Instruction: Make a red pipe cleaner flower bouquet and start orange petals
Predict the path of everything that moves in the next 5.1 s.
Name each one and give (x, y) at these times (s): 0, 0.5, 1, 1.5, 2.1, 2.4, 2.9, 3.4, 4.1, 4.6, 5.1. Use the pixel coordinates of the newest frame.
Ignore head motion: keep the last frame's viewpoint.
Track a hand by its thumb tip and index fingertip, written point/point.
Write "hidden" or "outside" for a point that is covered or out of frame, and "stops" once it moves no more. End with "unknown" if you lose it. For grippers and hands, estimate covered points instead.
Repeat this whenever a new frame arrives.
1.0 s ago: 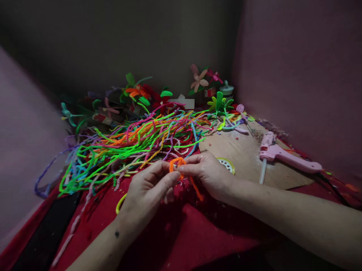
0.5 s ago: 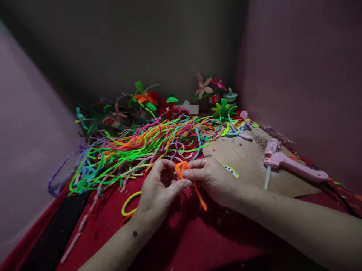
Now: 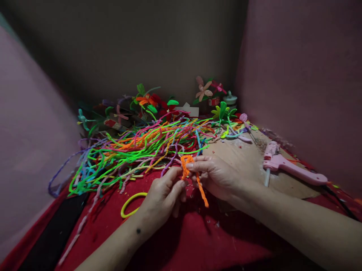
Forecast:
orange pipe cleaner: (188, 167) (188, 171) (187, 172) (187, 170) (179, 164) (181, 164) (181, 167) (182, 168) (185, 172) (184, 177) (186, 178)
left hand: (185, 181)/(189, 180) (190, 185)/(187, 197) (184, 179)/(187, 178) (186, 175)/(182, 188) (178, 175)/(174, 180) (180, 177)/(176, 181) (181, 179)/(177, 179) (183, 177)/(180, 175) (185, 179)/(187, 183) (180, 184)/(180, 189) (170, 183)/(172, 193)
right hand: (187, 169)/(185, 169) (187, 174)/(188, 172) (183, 172)/(184, 174) (181, 171)/(186, 177) (185, 163)/(187, 167) (187, 167)/(188, 169) (187, 172)/(185, 176) (185, 176)/(182, 180) (180, 174)/(185, 174) (181, 170)/(185, 171) (182, 170)/(185, 170)

